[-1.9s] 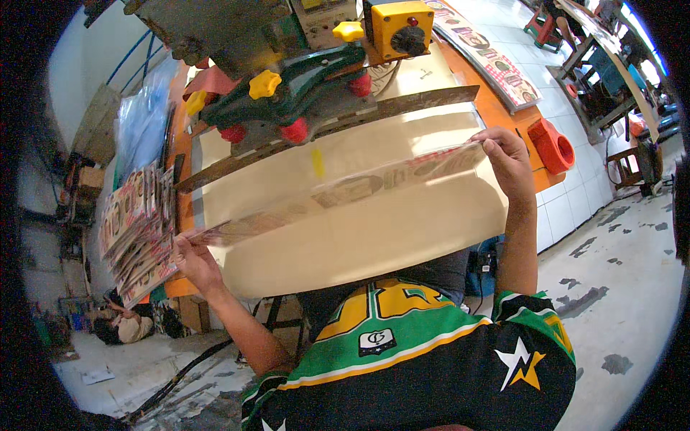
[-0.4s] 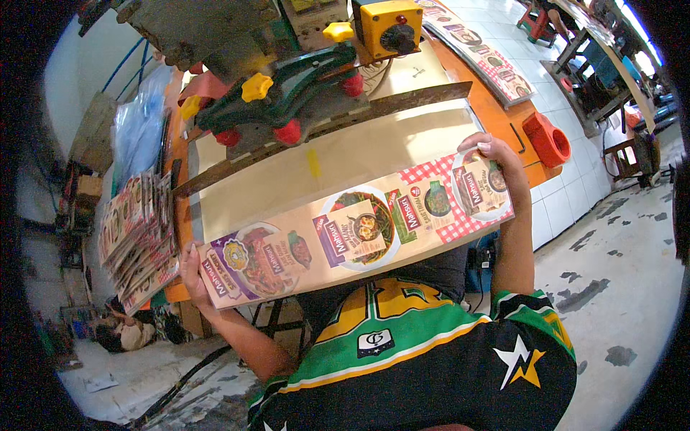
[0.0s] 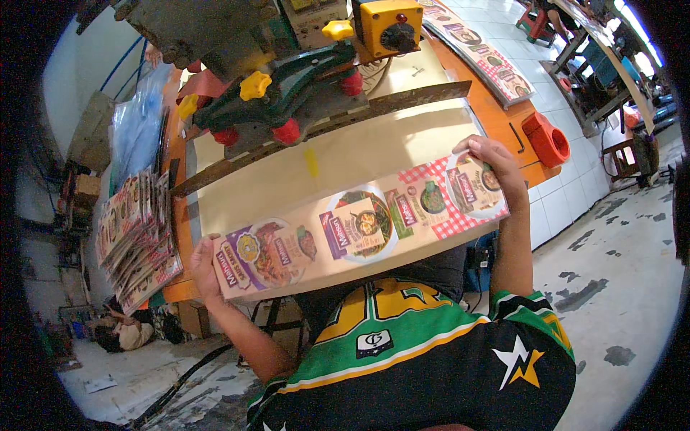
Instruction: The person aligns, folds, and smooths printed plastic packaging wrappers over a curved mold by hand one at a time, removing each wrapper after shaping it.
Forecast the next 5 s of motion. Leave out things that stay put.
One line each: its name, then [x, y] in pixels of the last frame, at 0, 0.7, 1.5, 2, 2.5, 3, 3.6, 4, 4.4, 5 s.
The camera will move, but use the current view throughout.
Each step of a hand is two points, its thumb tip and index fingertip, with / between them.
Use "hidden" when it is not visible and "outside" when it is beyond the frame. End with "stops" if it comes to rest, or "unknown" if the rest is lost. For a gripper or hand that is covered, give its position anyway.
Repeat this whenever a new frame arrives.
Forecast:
long printed plastic food wrapper: [357, 225] [346, 189] [337, 165] stops
left hand: [206, 240]/[214, 237] [218, 230]/[214, 219] [214, 201]/[213, 196] [214, 203]/[214, 197] [216, 202]/[214, 197] [218, 198]/[217, 192] [218, 200]/[219, 196] [218, 202]/[216, 196] stops
right hand: [476, 145]/[460, 152] [458, 144]/[455, 129] [446, 127]/[443, 116] [446, 128]/[444, 115] [449, 124]/[445, 113] [451, 121]/[448, 112] [453, 121]/[448, 112] [449, 127]/[443, 114] stops

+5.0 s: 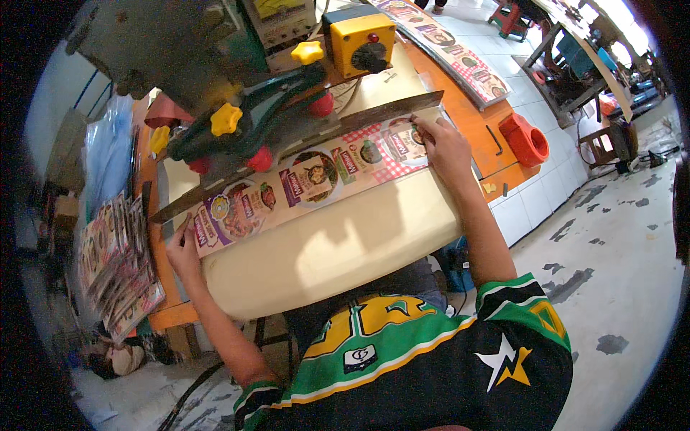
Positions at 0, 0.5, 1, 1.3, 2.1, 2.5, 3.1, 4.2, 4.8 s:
left hand: [189, 226]/[188, 218] [193, 223]/[190, 217] [191, 223]/[190, 217] [192, 221]/[189, 216] [193, 226]/[190, 216] [194, 222]/[191, 217] [195, 221]/[190, 215] [217, 250]/[202, 234] [217, 248]/[203, 236]
right hand: [421, 135]/[418, 121] [424, 135]/[418, 121] [425, 133]/[419, 121] [425, 131]/[420, 120] [420, 133]/[418, 122] [421, 134]/[420, 126] [421, 133]/[420, 124] [429, 146]/[424, 134] [429, 146]/[425, 135]

